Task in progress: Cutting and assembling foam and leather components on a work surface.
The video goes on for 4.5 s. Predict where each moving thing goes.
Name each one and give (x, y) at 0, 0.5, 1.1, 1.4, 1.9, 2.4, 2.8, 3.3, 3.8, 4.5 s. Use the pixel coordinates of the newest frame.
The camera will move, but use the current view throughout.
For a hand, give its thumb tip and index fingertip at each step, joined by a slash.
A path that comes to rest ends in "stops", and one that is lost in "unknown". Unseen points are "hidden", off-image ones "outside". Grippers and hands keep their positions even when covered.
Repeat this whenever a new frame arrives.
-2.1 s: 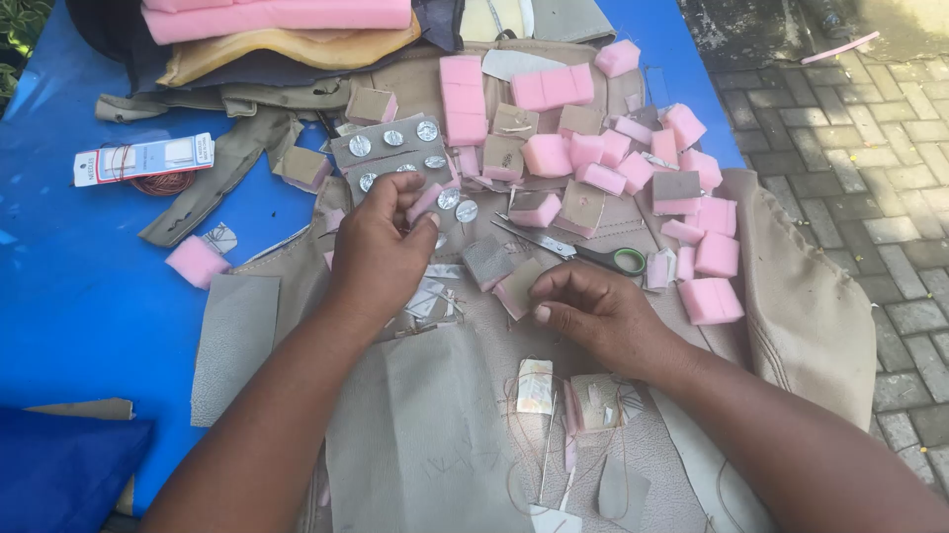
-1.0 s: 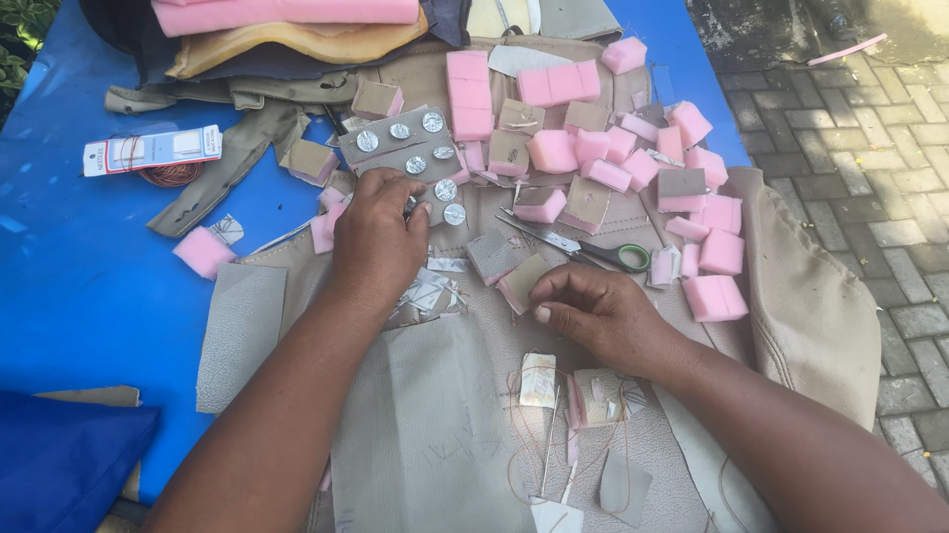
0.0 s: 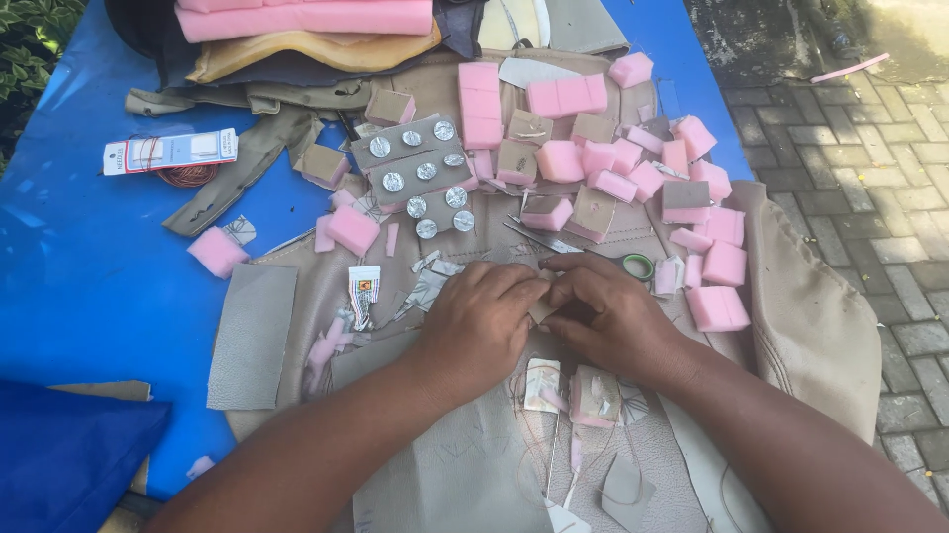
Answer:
black scissors with green-lined handles: (571, 250) (571, 250) (571, 250) (571, 250) (571, 250) (602, 286) (592, 270) (628, 234) (604, 301) (592, 346)
large grey leather sheet: (442, 452) (442, 452) (442, 452) (442, 452) (446, 471) (541, 448) (515, 442) (516, 478) (499, 467) outside
pink foam block with tan leather top: (540, 306) (559, 295) (562, 292) (560, 281) (546, 295) stops
left hand: (524, 314)/(544, 283) (557, 335)/(553, 260) (548, 322)/(549, 260) (528, 300)/(527, 280) (470, 372)/(490, 326) (486, 274)/(496, 269) (456, 307)/(459, 293) (498, 341)/(489, 320) (492, 330)/(503, 332) (578, 430)/(582, 419)
right hand: (541, 318)/(551, 299) (553, 321)/(568, 258) (556, 344)/(574, 269) (570, 285)/(563, 259) (553, 303)/(552, 285) (642, 300)/(626, 285) (632, 300)/(642, 273) (657, 271)/(689, 254) (602, 349)/(609, 314) (590, 408)/(590, 374)

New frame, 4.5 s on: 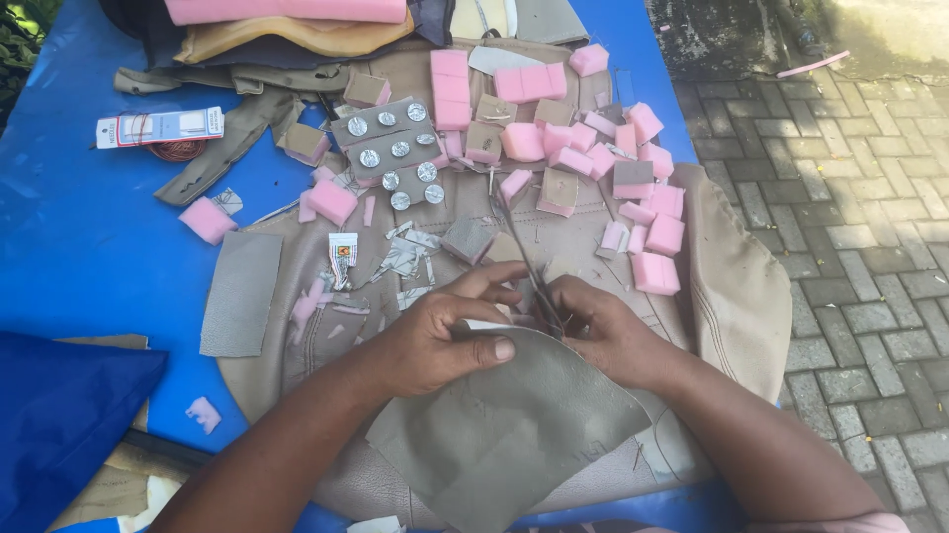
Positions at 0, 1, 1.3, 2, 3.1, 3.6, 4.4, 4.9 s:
black scissors with green-lined handles: (537, 290) (488, 322) (485, 318) (472, 297) (353, 235) (303, 184) (491, 273) (466, 240)
large grey leather sheet: (504, 429) (583, 428) (596, 419) (569, 389) (495, 257) (448, 233) (503, 405) (493, 373)
left hand: (517, 347)/(524, 344) (523, 400)/(540, 391) (544, 380)/(552, 362) (530, 336)/(539, 332) (436, 256)/(441, 231) (358, 208)/(380, 180) (450, 333)/(489, 318) (441, 305)/(480, 282)
right hand: (539, 347)/(543, 323) (536, 368)/(539, 361) (537, 363)/(534, 354) (544, 336)/(544, 323) (587, 263)/(578, 261) (630, 255)/(620, 253) (537, 359)/(504, 324) (545, 329)/(540, 350)

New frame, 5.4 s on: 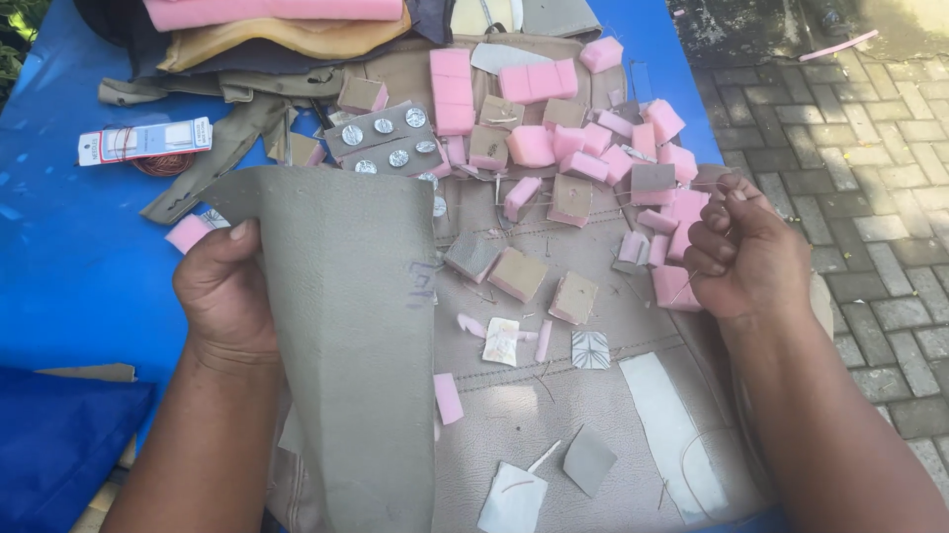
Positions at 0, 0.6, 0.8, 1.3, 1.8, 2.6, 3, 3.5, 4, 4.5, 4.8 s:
black scissors with green-lined handles: (489, 287) (515, 315) (433, 253) (389, 196) (481, 276) (365, 189) (376, 187) (368, 188) (371, 191) stops
large grey leather sheet: (348, 341) (513, 463) (456, 412) (437, 362) (472, 427) (433, 359) (443, 360) (440, 352) (445, 355) stops
leather-topped foam block with thread: (572, 298) (572, 298) (572, 298) (572, 298) (572, 298) (572, 298) (569, 296) (570, 300) (565, 304) (566, 316) (571, 312)
needle with brown thread: (727, 185) (661, 275) (631, 317) (574, 263) (574, 263) (574, 263) (574, 263) (574, 263) (574, 263) (561, 295) (614, 255)
left hand: (247, 230)/(296, 170) (469, 394)/(513, 370) (386, 316)/(436, 279) (370, 268)/(391, 220) (441, 345)/(481, 331) (349, 262)/(367, 208) (371, 259)/(386, 213) (361, 251)/(388, 217) (365, 248)/(394, 218) (375, 256)/(402, 228) (382, 258)/(409, 227)
right hand: (722, 198)/(731, 187) (562, 396)/(540, 374) (639, 334)/(616, 372) (646, 337)/(626, 300) (590, 325)/(583, 267) (642, 315)/(617, 281) (565, 317)/(566, 305) (584, 294)/(590, 289) (562, 330)/(557, 292) (561, 302)/(555, 303) (640, 254)/(628, 238)

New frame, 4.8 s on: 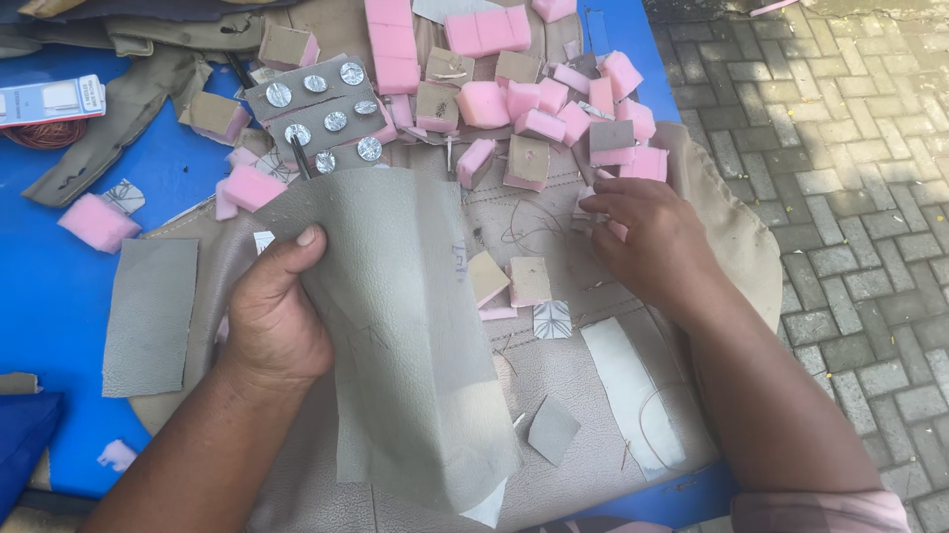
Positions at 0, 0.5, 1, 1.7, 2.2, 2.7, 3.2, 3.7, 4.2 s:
black scissors with green-lined handles: (301, 160) (374, 223) (368, 240) (428, 329) (443, 292) (504, 251) (491, 262) (505, 284) (505, 258)
large grey leather sheet: (403, 338) (470, 356) (502, 342) (474, 388) stops
grey leather rectangle with pale back: (150, 315) (150, 315) (150, 315) (150, 315) (150, 315) (150, 315) (140, 273) (473, 346) (445, 318)
needle with brown thread: (571, 219) (523, 243) stops
left hand: (314, 234)/(345, 198) (409, 287)/(434, 270) (430, 272)/(444, 273) (479, 401)/(371, 303) (494, 370)/(442, 237) (319, 253)/(302, 232) (247, 241)/(284, 191) (489, 333)/(478, 264) (462, 293)/(464, 300)
right hand: (597, 217)/(585, 200) (550, 287)/(505, 266) (567, 279)/(564, 249) (518, 355)/(510, 307) (514, 312)/(504, 282) (513, 292)/(525, 289) (512, 301)/(524, 295) (508, 342)/(513, 335) (514, 322)/(527, 290)

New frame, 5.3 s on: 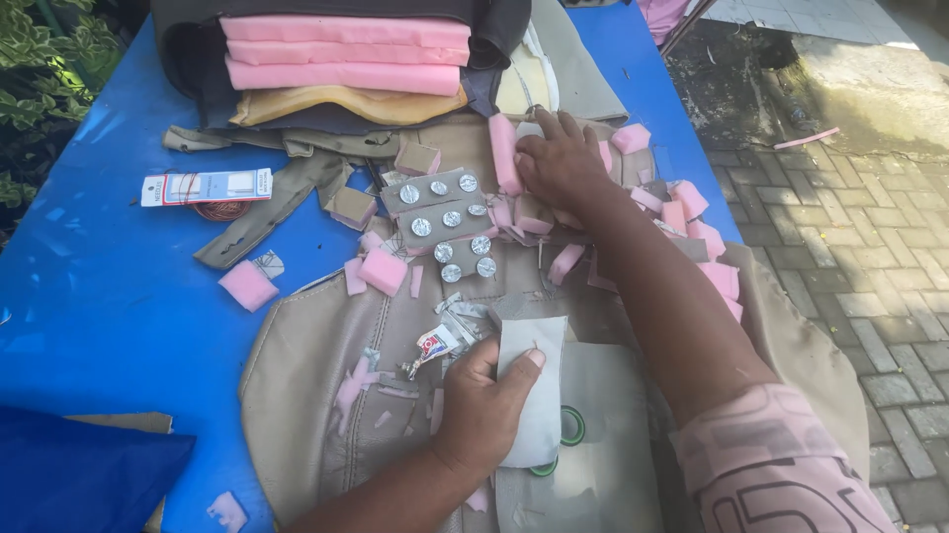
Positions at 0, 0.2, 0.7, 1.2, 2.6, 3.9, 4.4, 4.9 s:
black scissors with green-lined handles: (565, 432) (565, 432) (565, 432) (561, 395) (591, 426) (607, 404) (603, 409) (651, 439)
grey leather rectangle with pale back: (534, 389) (534, 389) (528, 382) (558, 421) (600, 529) stops
small grey leather strip: (528, 130) (529, 131) hidden hidden (513, 294) (532, 307) (553, 338) (564, 396)
left hand: (535, 355)/(536, 362) (537, 357)/(534, 371) (529, 350)/(533, 349) (552, 395)/(564, 381) (495, 306)/(491, 277) (507, 320)/(471, 265) (542, 354)/(504, 275) (578, 436)/(598, 326)
right hand: (523, 153)/(518, 154) (524, 148)/(521, 143) (621, 313)/(608, 287) (594, 430)/(619, 419) (625, 514)/(622, 480) (634, 484)/(662, 454) (644, 497)/(627, 476) (760, 525)/(696, 513)

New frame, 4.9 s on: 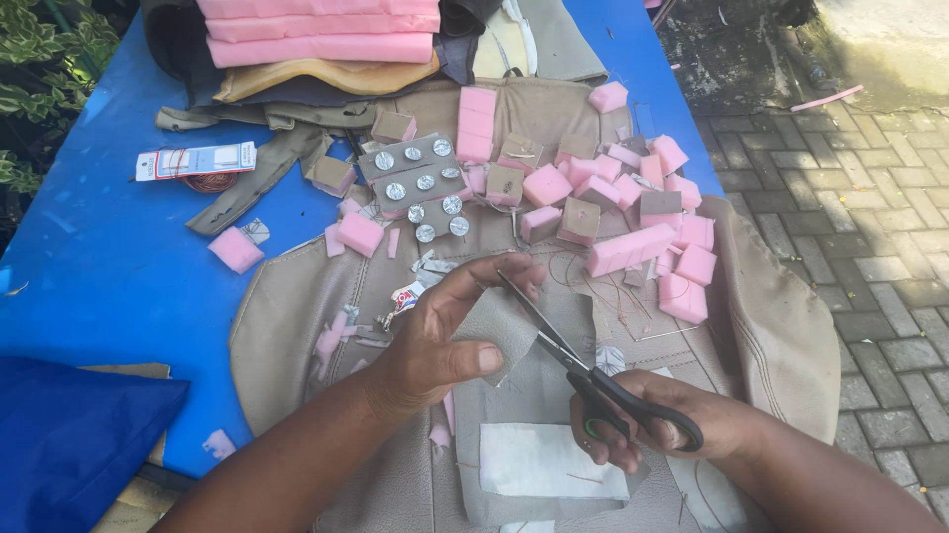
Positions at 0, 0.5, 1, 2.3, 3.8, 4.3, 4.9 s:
black scissors with green-lined handles: (584, 369) (586, 357) (588, 340) (581, 361) (580, 377) (579, 368) (653, 308)
small grey leather strip: (497, 329) (515, 312) (515, 300) (519, 327) (539, 357) (539, 370) (555, 371)
left hand: (496, 356)/(529, 264) (532, 341)/(527, 275) (520, 323)/(515, 277) (525, 328)/(537, 315) (541, 351)/(536, 366) (551, 362)/(538, 379) (549, 370)/(557, 318)
right hand: (665, 431)/(632, 437) (675, 415)/(613, 443) (672, 398)/(612, 425) (673, 429)/(605, 437) (656, 442)/(609, 450) (645, 422)/(624, 433) (579, 369)/(587, 333)

